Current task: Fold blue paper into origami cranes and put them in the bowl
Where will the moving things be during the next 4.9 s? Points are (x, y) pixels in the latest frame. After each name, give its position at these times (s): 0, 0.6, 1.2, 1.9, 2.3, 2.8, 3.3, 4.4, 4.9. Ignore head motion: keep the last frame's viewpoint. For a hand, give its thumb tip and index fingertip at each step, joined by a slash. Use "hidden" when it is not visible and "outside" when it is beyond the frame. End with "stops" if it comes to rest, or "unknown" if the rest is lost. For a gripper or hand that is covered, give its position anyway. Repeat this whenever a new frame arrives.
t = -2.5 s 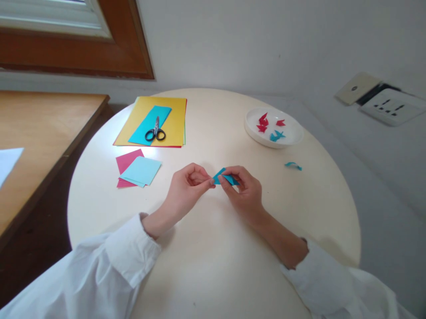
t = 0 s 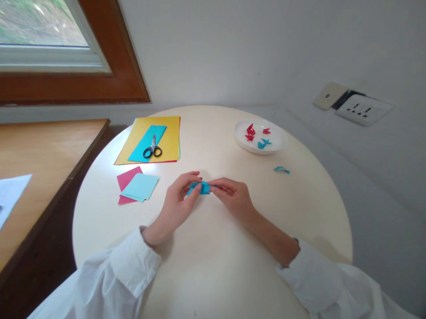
left hand: (201, 186)/(202, 182) (202, 193)/(205, 190) (205, 191)/(207, 189) (200, 191)/(203, 189) (205, 188)/(203, 190) (205, 191)/(201, 192) (206, 190)/(202, 194) (203, 189)/(202, 190) (202, 188)/(203, 189)
right hand: (210, 188)/(205, 186) (215, 190)/(206, 191) (212, 191)/(211, 189) (210, 191)/(209, 192) (209, 190)/(210, 192) (208, 193)/(213, 194) stops

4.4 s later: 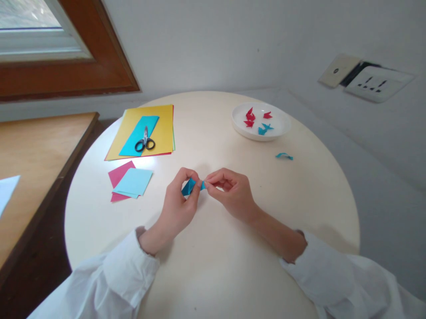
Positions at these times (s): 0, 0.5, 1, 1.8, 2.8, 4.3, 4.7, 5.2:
right hand: (202, 185)/(210, 187) (204, 186)/(210, 189) (205, 186)/(208, 188) (203, 185)/(208, 180) (205, 183)/(205, 184) (210, 174)/(212, 171) (206, 180)/(208, 185) (207, 179)/(210, 186)

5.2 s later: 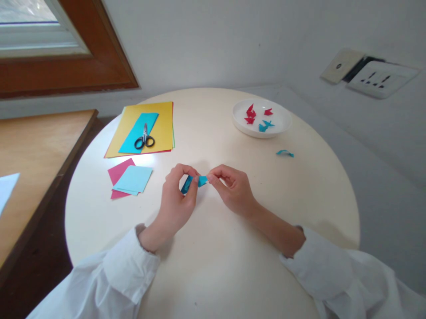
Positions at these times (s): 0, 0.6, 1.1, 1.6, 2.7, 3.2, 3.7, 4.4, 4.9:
partly folded blue origami paper: (190, 182) (191, 183) (190, 181) (198, 177) (206, 174) (203, 171) (202, 171) (201, 172) (203, 175)
left hand: (196, 178)/(196, 178) (196, 180)/(198, 179) (195, 177)/(196, 178) (200, 178)/(193, 175) (209, 180)/(194, 176) (203, 180)/(191, 173) (204, 176)/(190, 172) (201, 176)/(188, 171) (197, 181)/(194, 173)
right hand: (208, 176)/(210, 183) (204, 179)/(206, 183) (207, 176)/(203, 182) (210, 172)/(210, 176) (208, 174)/(204, 178) (208, 176)/(199, 178) (208, 176)/(196, 175) (206, 178)/(197, 177) (207, 174)/(206, 174)

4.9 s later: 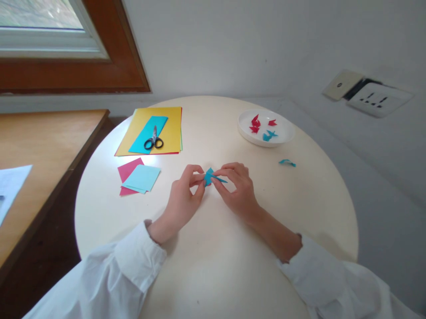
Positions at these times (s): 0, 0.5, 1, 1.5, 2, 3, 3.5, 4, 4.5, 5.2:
left hand: (204, 182)/(202, 175) (207, 189)/(208, 181) (207, 187)/(204, 179) (212, 185)/(203, 178) (211, 185)/(204, 178) (214, 187)/(215, 189) (216, 187)/(217, 190) (214, 184)/(214, 189) (212, 180)/(210, 182) (210, 177)/(209, 183)
right hand: (214, 177)/(213, 177) (213, 183)/(218, 186) (211, 183)/(217, 178) (209, 181)/(216, 177) (209, 180)/(211, 183) (212, 177)/(213, 182) (213, 177)/(215, 181) (210, 179)/(212, 185) (210, 180)/(213, 184) (215, 174)/(216, 182)

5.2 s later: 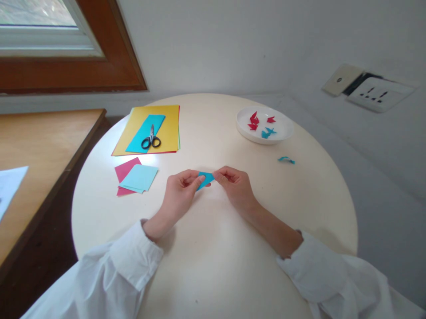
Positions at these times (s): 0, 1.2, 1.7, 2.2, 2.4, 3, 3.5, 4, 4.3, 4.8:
partly folded blue origami paper: (206, 179) (206, 179) (210, 174) (210, 172) (210, 171) (211, 170) (213, 170) (215, 174) stops
left hand: (207, 176)/(207, 182) (213, 181)/(201, 193) (212, 180)/(209, 186) (208, 175)/(205, 170) (204, 173)/(201, 167) (204, 177)/(204, 175) (205, 175)/(203, 176) (205, 176)/(206, 181) stops
right hand: (212, 173)/(214, 181) (213, 175)/(215, 182) (217, 169)/(221, 178) (215, 170)/(221, 180) (217, 170)/(221, 181) (214, 172)/(216, 178) (208, 177)/(209, 176) (209, 178)/(209, 166) (208, 177)/(212, 170) (211, 179)/(212, 172)

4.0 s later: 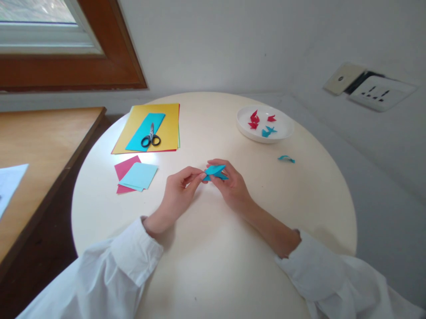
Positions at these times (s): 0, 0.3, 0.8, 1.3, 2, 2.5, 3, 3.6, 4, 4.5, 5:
left hand: (205, 174)/(206, 180) (204, 174)/(205, 179) (205, 173)/(204, 178) (207, 179)/(205, 177) (205, 178)/(205, 179) (211, 181)/(207, 181) (209, 177)/(203, 177) (211, 179)/(206, 182) (211, 180)/(205, 183) (211, 181)/(199, 178) (212, 177)/(199, 177)
right hand: (209, 176)/(209, 164) (208, 175)/(212, 168) (211, 177)/(211, 171) (213, 176)/(212, 174) (212, 176)/(213, 175) (214, 176)/(215, 178) (218, 174)/(218, 176) (214, 175)/(214, 178) stops

